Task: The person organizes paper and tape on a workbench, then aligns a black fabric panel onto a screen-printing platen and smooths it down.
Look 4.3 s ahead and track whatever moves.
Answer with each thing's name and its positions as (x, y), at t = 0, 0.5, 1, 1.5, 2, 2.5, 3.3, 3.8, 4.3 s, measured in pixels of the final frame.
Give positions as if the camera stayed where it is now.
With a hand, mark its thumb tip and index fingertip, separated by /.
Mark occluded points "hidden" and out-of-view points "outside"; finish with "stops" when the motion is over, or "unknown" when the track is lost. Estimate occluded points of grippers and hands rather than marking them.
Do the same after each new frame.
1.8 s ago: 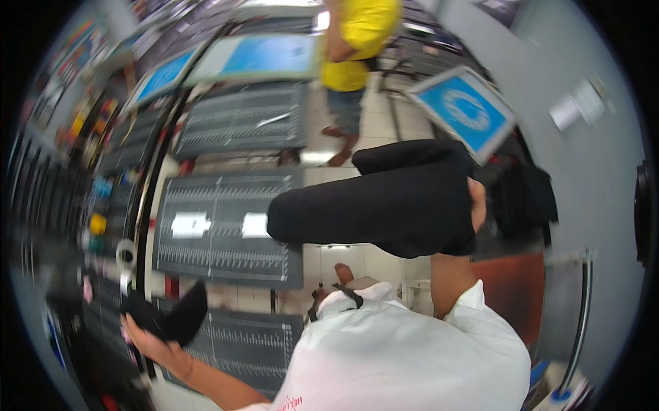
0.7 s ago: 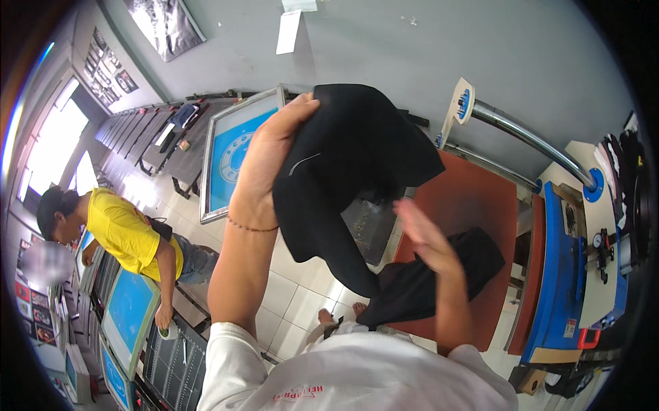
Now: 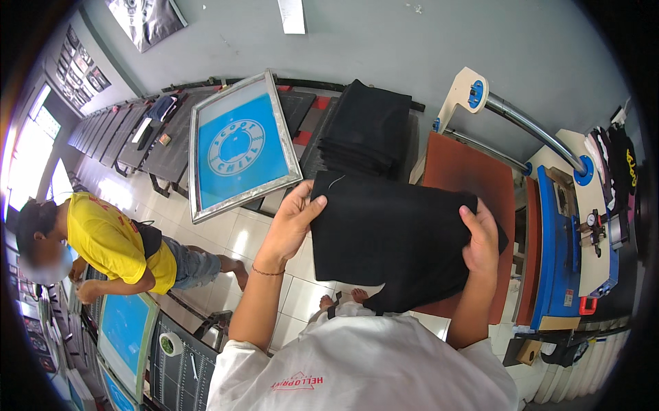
small black fabric piece: (391, 231) (396, 196) (382, 79) (366, 112) (382, 105) (379, 107) (365, 121) stops
large black fabric panel: (422, 291) (422, 291) (422, 291) (422, 291) (422, 291) (422, 291) (449, 246) (375, 309) outside
left hand: (327, 201)/(332, 185) (334, 150)/(332, 139) (324, 98)/(319, 92) (333, 100)/(324, 106) (351, 96)/(348, 104) (363, 109)/(354, 117) (407, 251)/(403, 249) (384, 290)/(393, 277) (354, 337)/(365, 318)
right hand: (465, 205)/(460, 197) (462, 176)/(465, 163) (427, 120)/(428, 113) (410, 114)/(412, 121) (411, 91)/(416, 95) (395, 131)/(394, 114) (489, 230)/(484, 220) (415, 261)/(371, 233) outside

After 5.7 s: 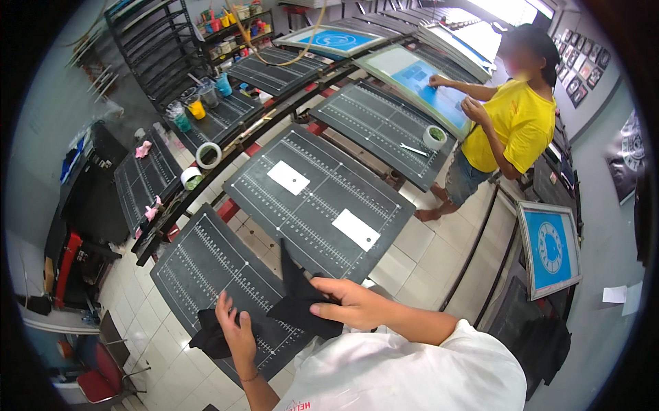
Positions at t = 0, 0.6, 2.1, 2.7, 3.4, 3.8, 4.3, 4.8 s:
large black fabric panel: (304, 300) (432, 215) (308, 180) (350, 186) (426, 169) (438, 152) (440, 146) (440, 159)
roll of tape with green core: (435, 137) (435, 137) (435, 137) (435, 139) (452, 130) (457, 126) (464, 125) (493, 148)
left hand: (248, 310)/(223, 295) (396, 256)/(388, 263) (258, 233)/(259, 237) (300, 234)/(298, 242) (389, 201)/(379, 215) (411, 182)/(401, 196) (417, 191)/(410, 203) (402, 147)/(401, 153)
right hand: (313, 307)/(300, 296) (408, 158)/(411, 151) (339, 117)/(340, 117) (431, 151)/(434, 145) (446, 145)/(448, 142) (452, 142)/(453, 140) (460, 139)/(461, 136) (490, 163)/(492, 161)

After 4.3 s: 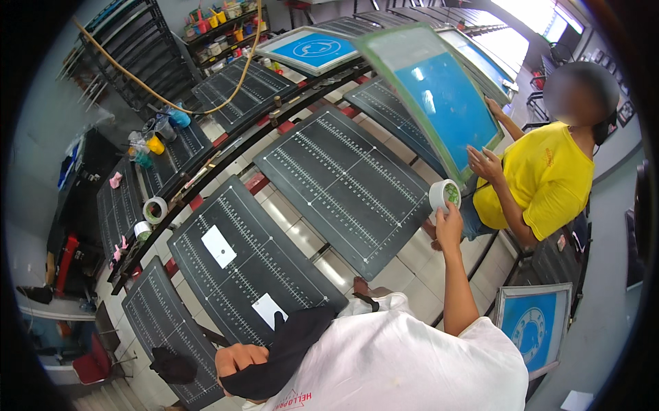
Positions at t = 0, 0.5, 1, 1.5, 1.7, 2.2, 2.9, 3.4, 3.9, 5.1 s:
large black fabric panel: (283, 351) (307, 336) (399, 260) (471, 180) (425, 169) (366, 116) (386, 206) (363, 192) (342, 190) (369, 206)
roll of tape with green core: (445, 195) (481, 229) (543, 264) (585, 199) hidden hidden hidden hidden hidden hidden
left hand: (229, 396)/(233, 393) (239, 334)/(245, 333) (335, 257)/(330, 232) (482, 148)/(474, 140) (371, 111)/(366, 107) (270, 128)/(262, 120) (357, 282)/(354, 276) (279, 215)/(270, 216) (313, 251)/(322, 249) (304, 236)/(295, 229)
right hand: (440, 208)/(444, 202) (474, 241)/(480, 236) (536, 262)/(539, 263) (466, 189)/(453, 157) (451, 150)/(443, 145) (427, 65)/(421, 59) (455, 163)/(448, 162) (375, 116)/(372, 108) (411, 174)/(413, 180) (398, 157)/(390, 148)

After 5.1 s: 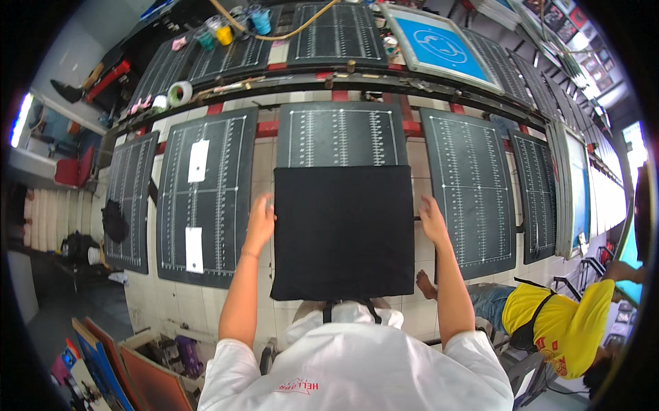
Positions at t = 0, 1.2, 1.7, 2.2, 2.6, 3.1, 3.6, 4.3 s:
blue screen frame with round logo: (441, 46) (441, 46) (441, 46) (436, 46) (471, 79) (477, 188) (477, 207) (471, 203)
left hand: (266, 209)/(265, 197) (322, 118)/(319, 117) (390, 66)/(385, 69) (395, 48)/(382, 61) (403, 99)/(401, 109) (409, 252)/(403, 263) (421, 263)/(414, 271) (414, 258)/(409, 266)
right hand: (419, 211)/(420, 196) (440, 162)/(442, 156) (491, 93)/(493, 96) (492, 76)/(491, 88) (530, 141)/(521, 149) (531, 250)/(520, 258) (529, 252)/(521, 261) (526, 243)/(518, 251)

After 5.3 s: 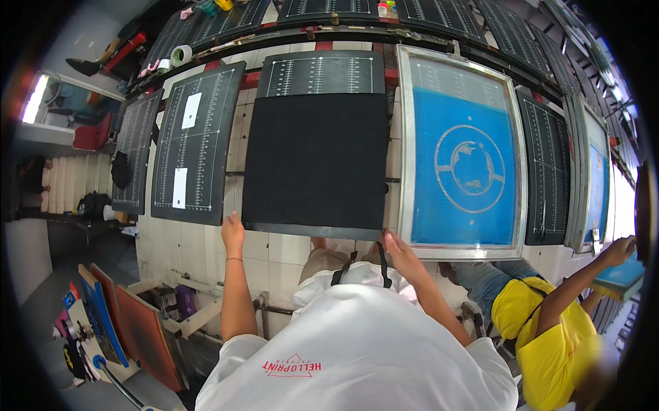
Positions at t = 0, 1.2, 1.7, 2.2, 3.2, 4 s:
left hand: (239, 210)/(242, 216) (236, 224)/(237, 224) (248, 118)/(248, 109) (258, 111)/(255, 115) (259, 98)/(257, 102) (250, 208)/(262, 210)
right hand: (392, 235)/(385, 233) (402, 236)/(393, 229) (400, 129)/(401, 113) (396, 112)/(398, 103) (404, 100)/(402, 96) (399, 218)/(385, 222)

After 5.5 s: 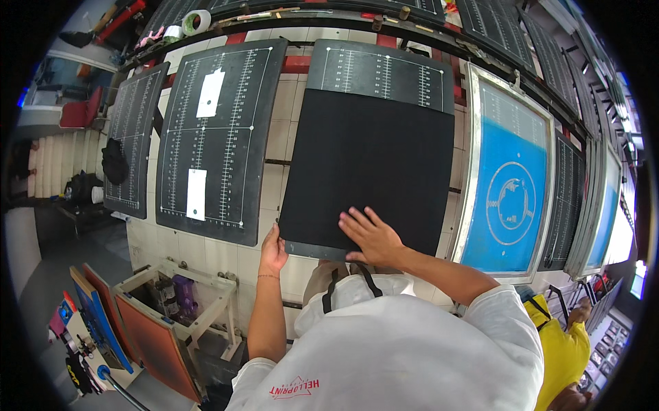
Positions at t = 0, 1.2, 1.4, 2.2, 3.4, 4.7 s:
left hand: (273, 224)/(284, 221) (315, 236)/(304, 220) (341, 191)/(328, 167) (377, 204)/(377, 177) (329, 103)/(315, 83) (332, 128)/(315, 106)
right hand: (352, 239)/(349, 204) (303, 128)/(316, 97) (394, 120)/(415, 101) (406, 201)/(428, 179) (370, 118)/(382, 96) (334, 147)/(340, 121)

